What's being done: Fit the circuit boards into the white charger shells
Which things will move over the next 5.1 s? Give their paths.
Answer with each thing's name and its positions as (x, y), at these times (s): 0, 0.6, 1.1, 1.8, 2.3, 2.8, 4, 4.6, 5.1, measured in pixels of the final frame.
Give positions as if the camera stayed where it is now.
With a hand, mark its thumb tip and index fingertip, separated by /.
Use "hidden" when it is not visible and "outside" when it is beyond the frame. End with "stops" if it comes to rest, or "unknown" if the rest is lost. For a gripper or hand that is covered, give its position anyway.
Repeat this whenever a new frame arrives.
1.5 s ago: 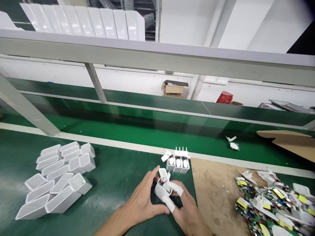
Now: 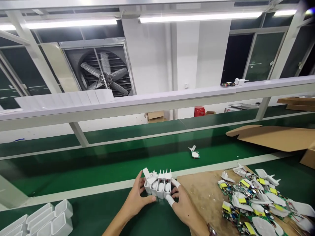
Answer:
bunch of white chargers: (160, 186) (147, 178) (136, 156) (72, 172) stops
white charger shell: (64, 208) (64, 208) (64, 208) (52, 210) (146, 208) (144, 214) (38, 219) (102, 209) (142, 218)
circuit board with white plug: (195, 153) (195, 153) (195, 153) (195, 153) (195, 153) (158, 163) (132, 216) (132, 216) (146, 219)
left hand: (155, 195)/(142, 170) (152, 184)/(134, 166) (146, 159)/(126, 154) (69, 200)/(67, 195) (145, 209)/(150, 211) (150, 222)/(149, 222) (37, 216)/(64, 201) (113, 200)/(115, 194) (148, 226)/(148, 200)
right hand: (167, 197)/(168, 182) (159, 211)/(160, 191) (157, 205)/(157, 194) (160, 216)/(159, 201) (171, 208)/(167, 191) (162, 164)/(163, 158) (101, 214)/(104, 216) (151, 205)/(148, 194) (173, 198)/(169, 197)

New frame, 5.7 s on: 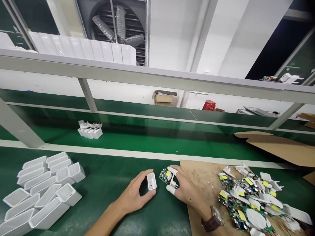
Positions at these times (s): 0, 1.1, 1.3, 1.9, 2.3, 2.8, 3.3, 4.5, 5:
white charger shell: (152, 182) (153, 182) (154, 182) (155, 183) (157, 185) (153, 182) (156, 180) (157, 174) (178, 169)
circuit board with white plug: (167, 176) (159, 171) (160, 172) (162, 174) (159, 179) (153, 175) (156, 175) (158, 171) (179, 166)
left hand: (152, 190)/(153, 171) (150, 189)/(155, 168) (151, 189)/(157, 169) (154, 189)/(157, 168) (156, 192)/(158, 169) (148, 175)/(151, 164) (150, 177)/(153, 166) (160, 179)/(158, 160) (170, 182)/(170, 160)
right hand: (172, 186)/(167, 169) (170, 189)/(164, 170) (170, 190)/(163, 171) (170, 192)/(164, 171) (163, 192)/(165, 170) (160, 188)/(152, 179) (164, 186)/(156, 180) (170, 186)/(166, 176) (162, 203)/(154, 196)

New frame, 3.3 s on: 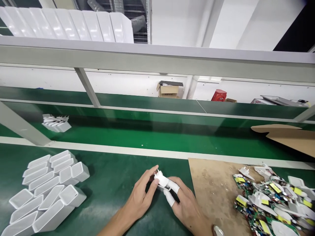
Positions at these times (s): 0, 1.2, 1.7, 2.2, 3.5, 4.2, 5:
white charger shell: (163, 183) (164, 175) (187, 169) stops
circuit board with white plug: (162, 180) (164, 172) (188, 166) stops
white charger shell: (72, 196) (72, 196) (72, 196) (74, 200) (154, 177) (149, 178) (155, 187)
circuit board with white plug: hidden hidden hidden hidden (172, 190) (161, 193) (163, 186)
left hand: (156, 180)/(159, 167) (167, 181)/(164, 160) (178, 184)/(178, 159) (79, 199)/(78, 202) (152, 186)/(155, 177) (148, 189)/(147, 164) (152, 192)/(158, 171)
right hand: (171, 190)/(163, 183) (180, 195)/(174, 184) (170, 212)/(161, 206) unknown

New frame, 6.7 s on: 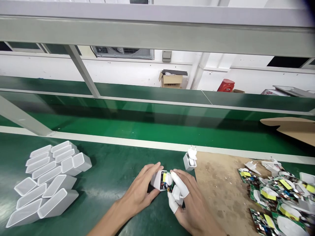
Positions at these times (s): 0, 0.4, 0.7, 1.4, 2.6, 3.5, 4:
white charger shell: (157, 180) (159, 180) (163, 179) (161, 183) (163, 181) (161, 182) (162, 184)
circuit board with white plug: (166, 180) (167, 181) (164, 180) (162, 179) (160, 179) (161, 166) (158, 169)
left hand: (156, 186)/(161, 165) (159, 186)/(161, 164) (159, 191)/(161, 165) (157, 189)/(151, 159) (157, 185)/(155, 162) (164, 195)/(151, 161) (166, 196)/(156, 169)
right hand: (179, 192)/(172, 174) (178, 194)/(171, 174) (175, 192)/(172, 175) (169, 188)/(162, 181) (169, 187)/(165, 176) (167, 182)/(164, 174) (170, 179)/(166, 176)

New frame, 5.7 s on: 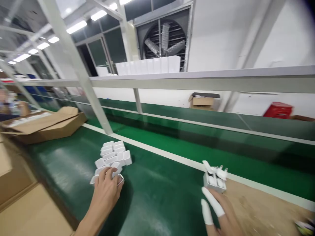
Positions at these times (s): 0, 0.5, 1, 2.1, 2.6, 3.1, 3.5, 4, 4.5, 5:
white charger shell: (117, 180) (179, 173) (176, 174) hidden hidden hidden (175, 178) (176, 178) (179, 179) (180, 184)
circuit board with white plug: hidden hidden outside (201, 208) (201, 208) (201, 208) (197, 206) (193, 196) (196, 187) (196, 184)
circuit board with white plug: hidden outside outside outside (291, 168) (302, 227) (295, 235) stops
left hand: (123, 179)/(122, 182) (185, 177)/(181, 173) (178, 181)/(179, 170) unknown
right hand: (207, 206)/(202, 190) outside outside (257, 177)/(258, 171) (280, 164)/(283, 161) outside/(298, 225) (201, 219)/(191, 191) (205, 208)/(196, 186) (207, 203)/(205, 181) (208, 199)/(205, 178)

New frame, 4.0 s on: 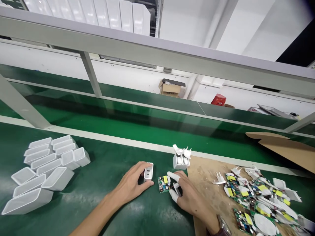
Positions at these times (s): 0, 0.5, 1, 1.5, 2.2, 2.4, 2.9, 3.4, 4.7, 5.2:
white charger shell: (148, 171) (151, 171) (153, 176) (152, 177) (153, 177) (153, 177) (154, 177) (157, 180) (161, 178) (162, 179)
circuit board with white plug: (165, 183) (168, 176) (168, 174) (161, 177) (161, 178) (161, 177) (162, 177) (162, 180) stops
left hand: (150, 180)/(153, 166) (149, 181)/(150, 156) (151, 185)/(156, 165) (151, 183)/(156, 166) (153, 183)/(158, 167) (154, 183)/(159, 167) (155, 183)/(159, 166) (156, 187)/(161, 170) (159, 189)/(154, 159) (155, 182)/(156, 162)
right hand: (175, 190)/(168, 173) (178, 186)/(177, 169) (179, 184)/(177, 168) (173, 186)/(168, 171) (172, 188)/(166, 171) (172, 189)/(167, 171) (172, 188)/(167, 170) (172, 192)/(164, 175) (169, 187)/(160, 184) (166, 186)/(163, 174)

